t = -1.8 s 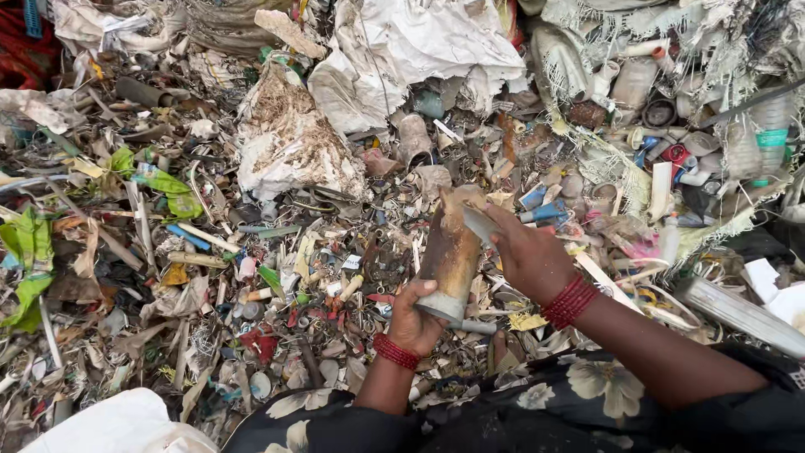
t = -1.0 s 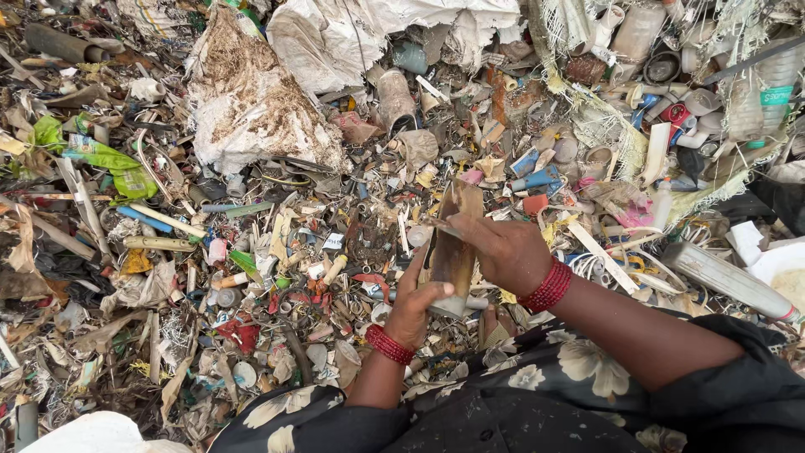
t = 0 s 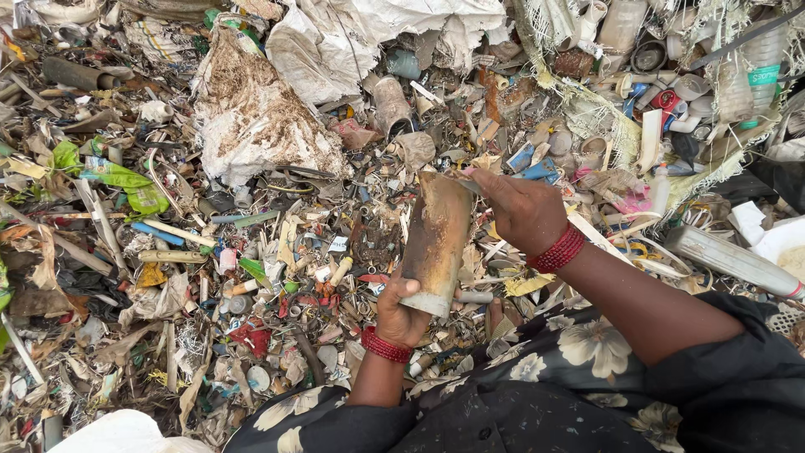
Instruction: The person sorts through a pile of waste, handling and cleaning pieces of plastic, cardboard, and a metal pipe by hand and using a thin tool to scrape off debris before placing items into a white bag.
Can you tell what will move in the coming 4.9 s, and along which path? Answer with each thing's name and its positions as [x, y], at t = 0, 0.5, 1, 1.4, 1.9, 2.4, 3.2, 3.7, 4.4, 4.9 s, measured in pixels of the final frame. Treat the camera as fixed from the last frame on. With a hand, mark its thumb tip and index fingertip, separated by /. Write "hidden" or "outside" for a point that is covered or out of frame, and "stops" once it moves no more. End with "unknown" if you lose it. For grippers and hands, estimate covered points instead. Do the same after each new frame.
wide stained plastic pipe piece: [435, 244] [435, 245] [443, 250] [444, 246] [434, 242] [411, 240] [392, 221] outside hidden hidden
flat grey scraper blade: [467, 184] [470, 183] [467, 192] [411, 279] [451, 203] [430, 270] [455, 239] hidden hidden hidden
left hand: [413, 286]/[432, 247] [415, 290]/[431, 245] [422, 294]/[436, 247] [435, 286]/[435, 249] [429, 283]/[422, 242] [388, 255]/[425, 246] [434, 256]/[408, 236] outside outside outside
right hand: [483, 214]/[457, 194] [492, 197]/[480, 165] [483, 207]/[473, 180] [465, 254]/[432, 237] [472, 233]/[452, 210] [454, 265]/[441, 240] [478, 238]/[470, 209] [355, 401]/[327, 381] [340, 425]/[317, 409] [418, 312]/[399, 295]

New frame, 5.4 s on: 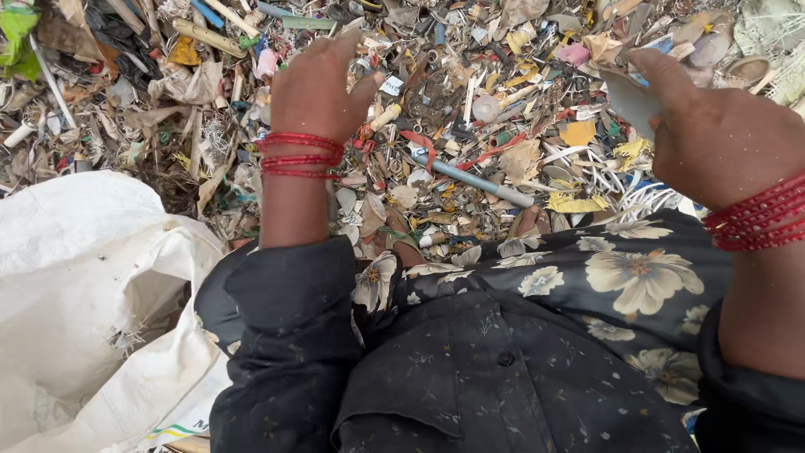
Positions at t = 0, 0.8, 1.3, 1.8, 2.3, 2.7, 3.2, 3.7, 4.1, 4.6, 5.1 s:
flat grey scraper blade: [631, 103] [628, 158] [626, 89] [596, 80] [587, 107] [586, 114] [581, 119] [585, 114] [563, 122] [569, 118] [579, 120]
narrow blue-grey pipe: [472, 180] [468, 188] [448, 125] [422, 167] [448, 137] [370, 132] [367, 84] [291, 133] [397, 141] [343, 146] [189, 121]
left hand: [373, 88]/[351, 46] [461, 175]/[461, 168] [452, 159]/[448, 133] [390, 180]/[406, 157] [430, 177]/[431, 150] [355, 159]/[352, 141] [352, 110]/[348, 109] [283, 152]/[282, 132] [358, 167]/[368, 152] [311, 176]/[325, 150] [199, 154]/[191, 134]
right hand: [666, 117]/[647, 57] [654, 160]/[630, 126] [667, 111]/[645, 49] [641, 122]/[612, 47] [631, 136]/[601, 90] [629, 144]/[601, 99] [633, 139]/[597, 105] [642, 146]/[603, 93] [612, 142]/[585, 110] [631, 142]/[590, 102] [631, 155]/[592, 106]

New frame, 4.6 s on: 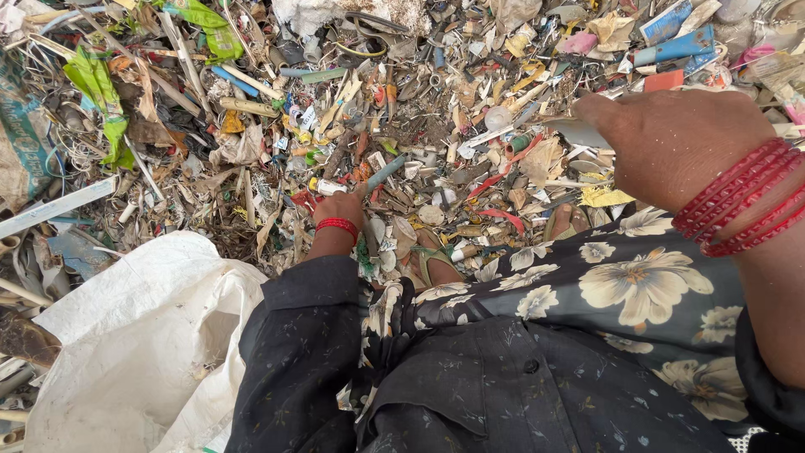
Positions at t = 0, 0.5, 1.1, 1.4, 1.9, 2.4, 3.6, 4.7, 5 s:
flat grey scraper blade: [577, 133] [586, 132] [574, 141] [552, 143] [560, 141] hidden [668, 132] [738, 249] [755, 255]
narrow blue-grey pipe: [381, 175] [247, 176] [179, 232] [336, 161] [456, 121] [558, 97] [369, 121] [456, 112] [452, 143]
left hand: [351, 210]/[362, 184] [254, 205]/[248, 189] [236, 231]/[228, 221] [317, 203]/[305, 197] [451, 170]/[447, 158] [520, 191]/[509, 162] [353, 156]/[347, 142] [419, 135]/[435, 119] [415, 170]/[430, 139]
right hand: [649, 151]/[599, 112] [655, 163]/[604, 116] [640, 158]/[591, 115] [626, 154]/[581, 116] [600, 153]/[555, 125] [532, 187]/[555, 181] [716, 168]/[662, 142] [762, 273]/[736, 257] [776, 283]/[747, 271]

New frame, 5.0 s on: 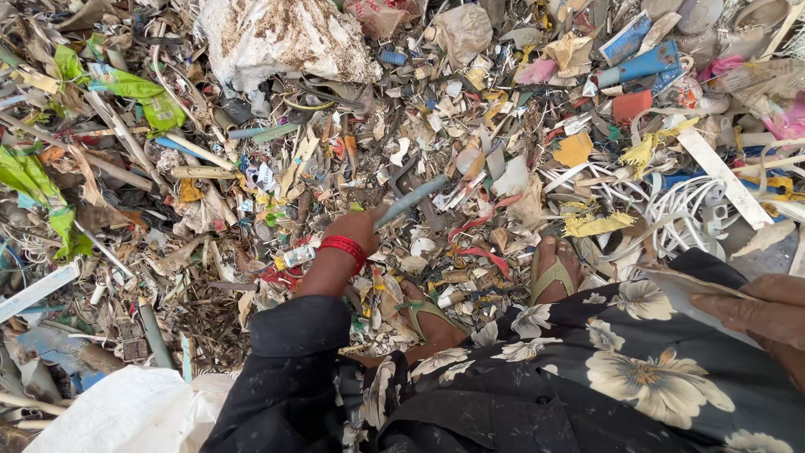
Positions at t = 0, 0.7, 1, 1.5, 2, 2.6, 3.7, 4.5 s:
flat grey scraper blade: [698, 302] [667, 295] [665, 277] [635, 239] [479, 228] [473, 249] stops
narrow blue-grey pipe: [409, 200] [425, 161] [414, 221] [356, 163] [365, 132] [357, 128] [403, 105] [424, 124]
pale grey plastic shard: [511, 176] [511, 176] [511, 176] [511, 176] [511, 176] [511, 176] [476, 183] [421, 226]
left hand: [375, 231]/[387, 198] [391, 205]/[403, 169] [376, 258]/[391, 227] [361, 240]/[328, 189] [395, 172]/[364, 145] [393, 182]/[367, 157] [434, 184]/[408, 174] [430, 199]/[438, 188]
right hand: [730, 319]/[702, 306] [708, 320]/[673, 296] [704, 306]/[671, 285] [656, 263]/[624, 249] [491, 227]/[476, 226] [512, 189]/[505, 171] [472, 151]/[470, 144] [439, 221]/[427, 190]

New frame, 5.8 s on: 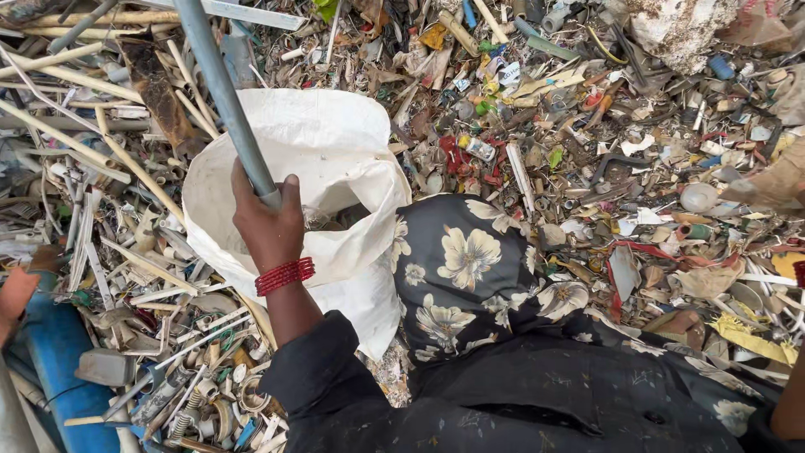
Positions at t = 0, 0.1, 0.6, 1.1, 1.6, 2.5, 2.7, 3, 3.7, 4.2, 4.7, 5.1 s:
narrow blue-grey pipe: [220, 88] [264, 74] [716, 127] [628, 86] [628, 80] [623, 64] [640, 75] [641, 79] [640, 87] [631, 98] [616, 100] [638, 90]
tan cardboard-like scrap: [770, 184] [730, 175] [734, 164] [657, 108] [655, 88] [657, 97] [669, 111] [666, 116] [660, 130] [654, 135] [638, 137] [661, 131]
small dark grey plastic shard: hidden hidden hidden hidden hidden hidden hidden hidden hidden hidden [741, 165] [781, 108]
left hand: [299, 171]/[259, 151] [341, 153]/[313, 138] [718, 173]/[701, 153] [656, 111]/[632, 105] [649, 90]/[627, 83] [647, 98]/[622, 101] [660, 108]/[636, 111] [657, 118]/[632, 119] [661, 129]/[635, 123] [652, 134]/[627, 130] [636, 136]/[614, 129] [655, 132]/[635, 125]
right hand: [747, 177]/[791, 144] [745, 186]/[791, 147] [761, 169]/[766, 146] [736, 217]/[741, 205] [696, 270]/[703, 274] [694, 291]/[702, 288] [621, 296]/[617, 277] [652, 257]/[654, 253] [749, 213]/[758, 176] [772, 206]/[781, 210] [732, 172]/[745, 161] [753, 123]/[749, 120]

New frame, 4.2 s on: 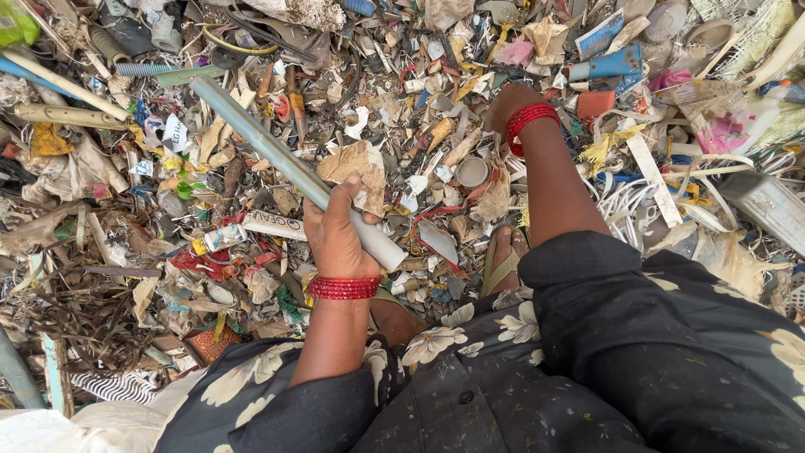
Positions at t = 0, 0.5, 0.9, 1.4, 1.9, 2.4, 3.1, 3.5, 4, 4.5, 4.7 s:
narrow blue-grey pipe: [297, 172] [291, 173] [300, 154] [380, 151] [416, 159] [458, 232] stops
tan cardboard-like scrap: [355, 174] [347, 177] [359, 161] [437, 170] [450, 182] [460, 165] [460, 171] [473, 170] [483, 191] [476, 195] [470, 191]
small dark grey plastic shard: hidden [448, 110] [434, 62] [517, 76] [480, 175] hidden hidden [524, 142] [547, 167] [536, 191] [530, 196]
left hand: [351, 179]/[332, 180] [342, 182]/[323, 180] [355, 168]/[336, 167] [424, 184]/[409, 155] [439, 203]/[432, 171] [399, 170]/[395, 155] [453, 207]/[450, 178] [458, 200]/[457, 176] [444, 200]/[435, 172] [449, 196]/[442, 180] [445, 188]/[430, 180]
right hand: [488, 131]/[495, 128] [447, 120]/[448, 105] [427, 84]/[422, 83] [520, 104]/[521, 64] [462, 186]/[461, 187] [480, 161]/[471, 166] [481, 185]/[472, 162] [494, 142]/[496, 124] [520, 144]/[489, 155] [491, 185]/[475, 164] [480, 196]/[472, 175]

